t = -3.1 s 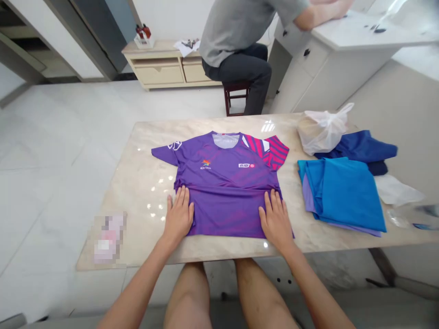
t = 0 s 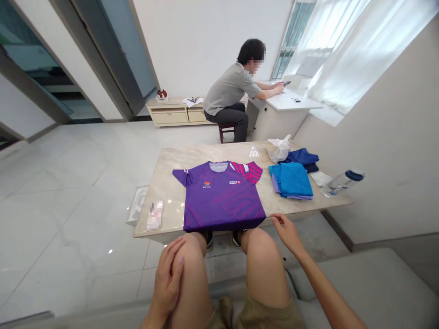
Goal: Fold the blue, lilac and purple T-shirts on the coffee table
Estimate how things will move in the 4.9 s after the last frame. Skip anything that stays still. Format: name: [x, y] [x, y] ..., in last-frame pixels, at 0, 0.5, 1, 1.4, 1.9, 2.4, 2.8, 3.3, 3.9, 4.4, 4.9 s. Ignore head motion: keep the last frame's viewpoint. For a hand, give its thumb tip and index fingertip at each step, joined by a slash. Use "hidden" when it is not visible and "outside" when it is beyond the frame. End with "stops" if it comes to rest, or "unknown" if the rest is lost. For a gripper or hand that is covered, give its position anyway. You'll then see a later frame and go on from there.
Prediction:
purple T-shirt with pink striped sleeve: [222, 196] [221, 201] [221, 196] [218, 196] [221, 202] [219, 203] [222, 197] [219, 201] [213, 207] [215, 170] [214, 179]
right hand: [272, 216]/[270, 217] [256, 168]/[260, 167] [260, 170]/[261, 171] [231, 172]/[229, 170] [258, 194]/[258, 193] [259, 193]/[257, 192] [259, 192]/[257, 192] [255, 197]/[248, 192] [233, 174]/[236, 179] [238, 147]/[239, 146] [268, 243]/[263, 231]

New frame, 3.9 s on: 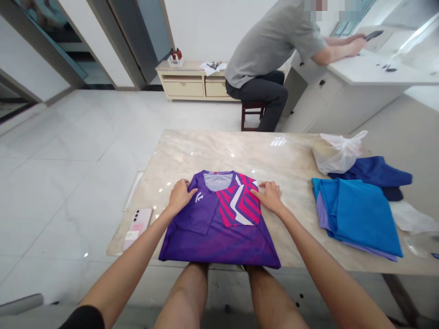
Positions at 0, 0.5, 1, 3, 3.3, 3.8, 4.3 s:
purple T-shirt with pink striped sleeve: [219, 219] [229, 171] [226, 185] stops
left hand: [195, 189]/[190, 184] [196, 144]/[193, 147] outside/[194, 320] outside/[154, 310] outside/[167, 291] [223, 250]/[226, 239] [271, 203]/[268, 198]
right hand: [255, 185]/[259, 189] [275, 145]/[275, 143] outside/[303, 326] outside/[305, 324] [249, 237]/[245, 223] [280, 219]/[276, 213] [293, 223]/[290, 219]

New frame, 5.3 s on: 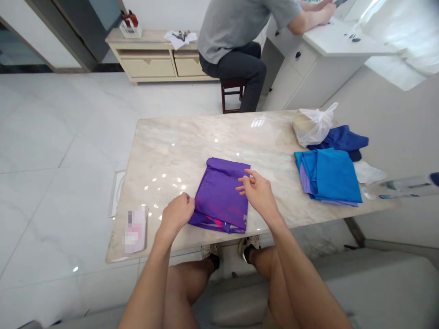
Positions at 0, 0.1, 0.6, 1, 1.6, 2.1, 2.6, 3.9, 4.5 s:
purple T-shirt with pink striped sleeve: [222, 195] [222, 195] [225, 195] [237, 174] [239, 202] [248, 193] [358, 155] [350, 188] [350, 188]
left hand: [189, 199]/[191, 204] [193, 194]/[191, 200] [210, 188]/[208, 193] [215, 179]/[208, 182] [218, 182]/[216, 184] [210, 176]/[208, 175] [222, 178]/[219, 178] outside/[209, 311] outside
right hand: [241, 176]/[240, 170] [243, 181]/[241, 179] [247, 194]/[248, 198] [278, 170]/[277, 172] [261, 187]/[267, 185] [258, 179]/[263, 181] [376, 172]/[368, 177] [321, 282]/[307, 267] [326, 312]/[313, 288]

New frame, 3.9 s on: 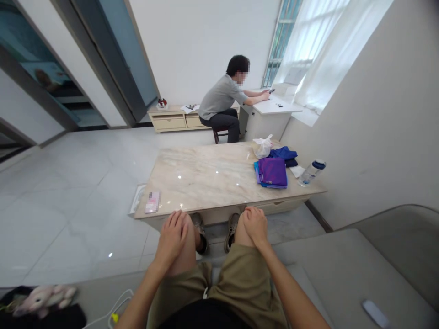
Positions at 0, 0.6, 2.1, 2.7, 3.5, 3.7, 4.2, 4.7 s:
purple T-shirt with pink striped sleeve: [273, 172] [273, 172] [256, 159] [208, 183] [182, 181] [184, 179] [187, 168] [189, 177]
left hand: [185, 224]/[187, 214] [177, 231]/[178, 217] [188, 220]/[188, 210] [194, 160]/[193, 168] [166, 144]/[167, 153] [166, 142]/[164, 150] [161, 137]/[157, 142] [158, 138]/[157, 145]
right hand: [247, 212]/[245, 210] [242, 215]/[240, 211] [268, 152]/[265, 156] [223, 153]/[217, 159] [195, 180]/[197, 164] [190, 174]/[193, 172] [230, 125]/[231, 132] unknown

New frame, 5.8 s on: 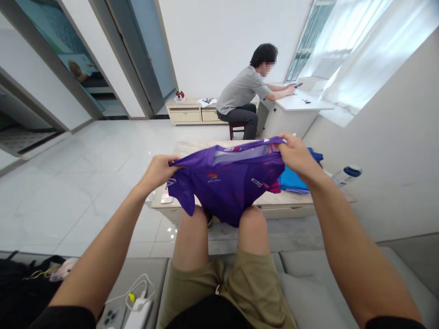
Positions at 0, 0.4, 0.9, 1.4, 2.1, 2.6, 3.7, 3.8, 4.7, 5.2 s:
purple T-shirt with pink striped sleeve: [226, 178] [220, 200] [211, 218] [212, 186] [224, 184] [225, 165] [225, 181] [222, 182] [217, 181] [215, 186]
left hand: [186, 165]/[183, 168] [169, 187]/[178, 183] [141, 208]/[147, 206] [160, 172]/[163, 175] [209, 171]/[206, 166] [205, 186]/[205, 181] [195, 188]/[197, 185] [193, 189]/[194, 186] stops

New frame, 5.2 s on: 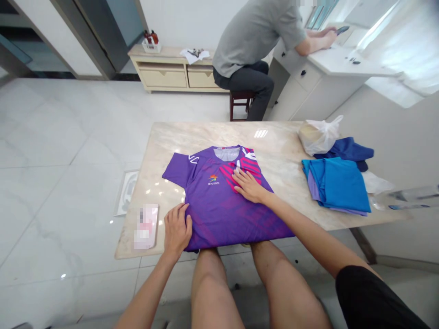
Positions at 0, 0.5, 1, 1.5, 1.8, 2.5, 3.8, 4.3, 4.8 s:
purple T-shirt with pink striped sleeve: [222, 199] [233, 198] [233, 202] [231, 203] [242, 198] [232, 203] [232, 167] [235, 180] [237, 179]
left hand: [188, 215]/[189, 205] [187, 214]/[189, 199] [173, 185]/[168, 184] [171, 166]/[167, 170] [211, 157]/[207, 158] [207, 198]/[206, 186] [204, 175]/[202, 173] [204, 206]/[203, 210] [210, 190]/[207, 195]
right hand: [236, 185]/[233, 174] [277, 188]/[278, 179] [279, 191]/[278, 179] [279, 190]/[278, 180] [279, 190]/[278, 180] [270, 204]/[259, 192] [272, 171]/[269, 168] [281, 198]/[278, 199] [274, 190]/[277, 194]

